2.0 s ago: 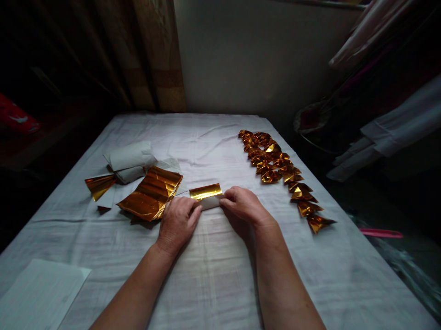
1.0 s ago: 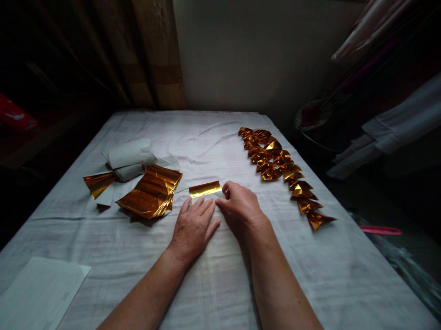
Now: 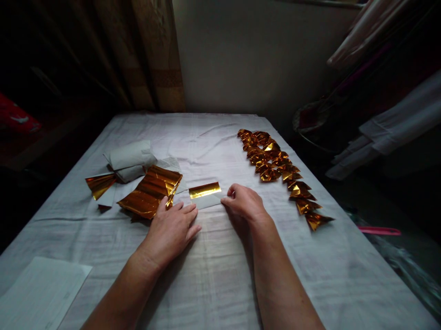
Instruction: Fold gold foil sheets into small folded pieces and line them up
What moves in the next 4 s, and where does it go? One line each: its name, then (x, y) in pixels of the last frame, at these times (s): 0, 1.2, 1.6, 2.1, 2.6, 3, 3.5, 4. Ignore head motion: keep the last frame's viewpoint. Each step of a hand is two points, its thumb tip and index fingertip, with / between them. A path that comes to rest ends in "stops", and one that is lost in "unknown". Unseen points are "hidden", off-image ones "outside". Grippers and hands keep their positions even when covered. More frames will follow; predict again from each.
left hand: (198, 226)/(200, 217) (193, 209)/(194, 196) (195, 201)/(195, 201) (189, 195)/(185, 179) (208, 217)/(208, 201) (205, 213)/(206, 200) (199, 203)/(201, 197) (196, 205)/(203, 200)
right hand: (224, 199)/(228, 197) (225, 206)/(223, 203) (222, 201)/(220, 203) (221, 193)/(224, 201) (222, 196)/(222, 183) (225, 209)/(215, 201) (218, 195)/(218, 201) (217, 192)/(221, 198)

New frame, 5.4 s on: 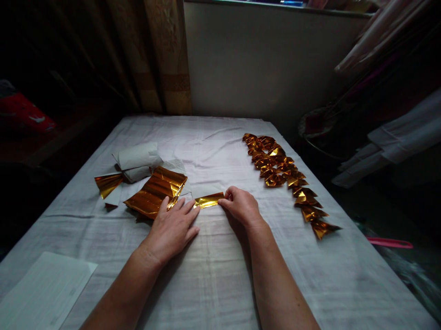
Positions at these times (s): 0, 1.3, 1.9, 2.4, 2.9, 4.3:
gold foil sheet with white backing: (208, 201) (213, 210) (214, 210) (214, 210) (214, 211) (214, 216)
left hand: (196, 227)/(201, 213) (208, 238)/(209, 221) (207, 235)/(210, 219) (207, 236)/(209, 219) (205, 236)/(208, 220) (205, 227)/(209, 225)
right hand: (221, 200)/(225, 200) (212, 229)/(217, 207) (215, 227)/(224, 206) (218, 225)/(225, 203) (213, 227)/(221, 207) (210, 227)/(208, 223)

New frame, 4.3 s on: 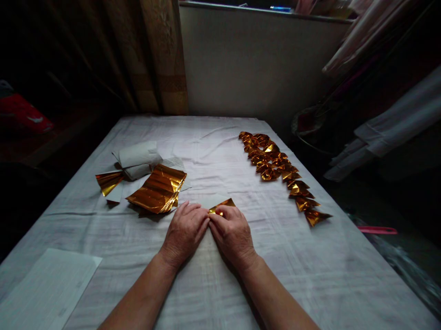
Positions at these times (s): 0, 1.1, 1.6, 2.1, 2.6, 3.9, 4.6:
right hand: (211, 219)/(209, 216) (215, 216)/(216, 216) (212, 215)/(214, 218) (218, 218)/(214, 220) (217, 217)/(215, 220) (232, 221)/(223, 209) (220, 217)/(217, 218)

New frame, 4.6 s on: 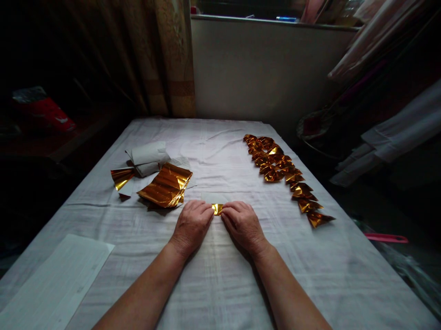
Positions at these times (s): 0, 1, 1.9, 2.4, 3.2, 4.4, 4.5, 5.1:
left hand: (213, 214)/(215, 215) (215, 228)/(219, 216) (217, 233)/(222, 219) (217, 233)/(222, 218) (213, 233)/(219, 224) (213, 233)/(219, 224) (214, 232)/(220, 223) (213, 228)/(221, 221)
right hand: (223, 213)/(220, 215) (220, 220)/(218, 219) (225, 212)/(223, 214) (222, 212)/(225, 214) (227, 208)/(225, 211) (228, 210)/(228, 212) (230, 208)/(228, 211) (222, 220)/(218, 214)

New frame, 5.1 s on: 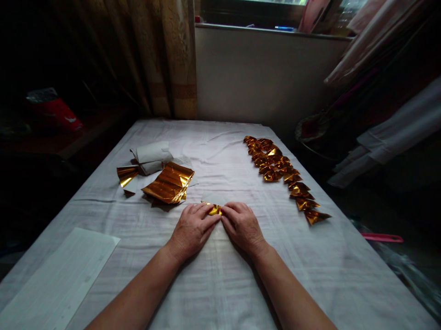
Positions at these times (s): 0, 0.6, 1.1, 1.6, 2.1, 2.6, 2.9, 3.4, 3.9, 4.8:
left hand: (215, 224)/(222, 217) (208, 214)/(210, 206) (211, 215)/(211, 212) (210, 214)/(210, 214) (209, 210)/(207, 214) (206, 206)/(205, 207) (206, 206)/(205, 205) (206, 207)/(205, 206) (207, 208)/(208, 207) (222, 223)/(224, 208)
right hand: (223, 216)/(219, 211) (219, 215)/(220, 212) (221, 217)/(222, 213) (227, 212)/(225, 212) (226, 208)/(226, 210) (226, 203)/(227, 209) (226, 204)/(227, 207) (227, 204)/(227, 207) (212, 218)/(210, 203) (221, 223)/(224, 202)

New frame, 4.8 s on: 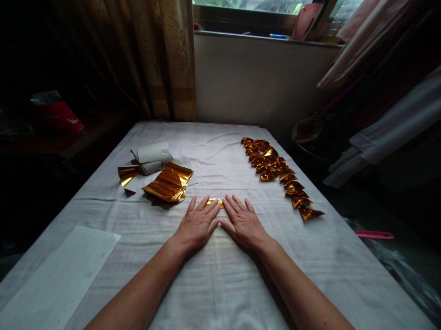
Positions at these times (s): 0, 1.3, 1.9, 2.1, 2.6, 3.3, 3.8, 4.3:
gold foil sheet with white backing: (216, 203) (217, 204) (214, 204) (215, 204) (216, 204) (222, 213) (216, 219) (211, 218)
left hand: (220, 221)/(222, 207) (217, 223)/(217, 206) (208, 211)/(207, 209) (212, 208)/(208, 204) (212, 208)/(210, 203) (223, 216)/(220, 213) (205, 214)/(213, 215) (212, 220)/(213, 214)
right hand: (219, 220)/(222, 201) (221, 219)/(222, 201) (221, 219)/(222, 201) (221, 219)/(222, 201) (224, 218)/(222, 202) (227, 214)/(224, 214) (227, 214)/(222, 211) (223, 219)/(220, 220)

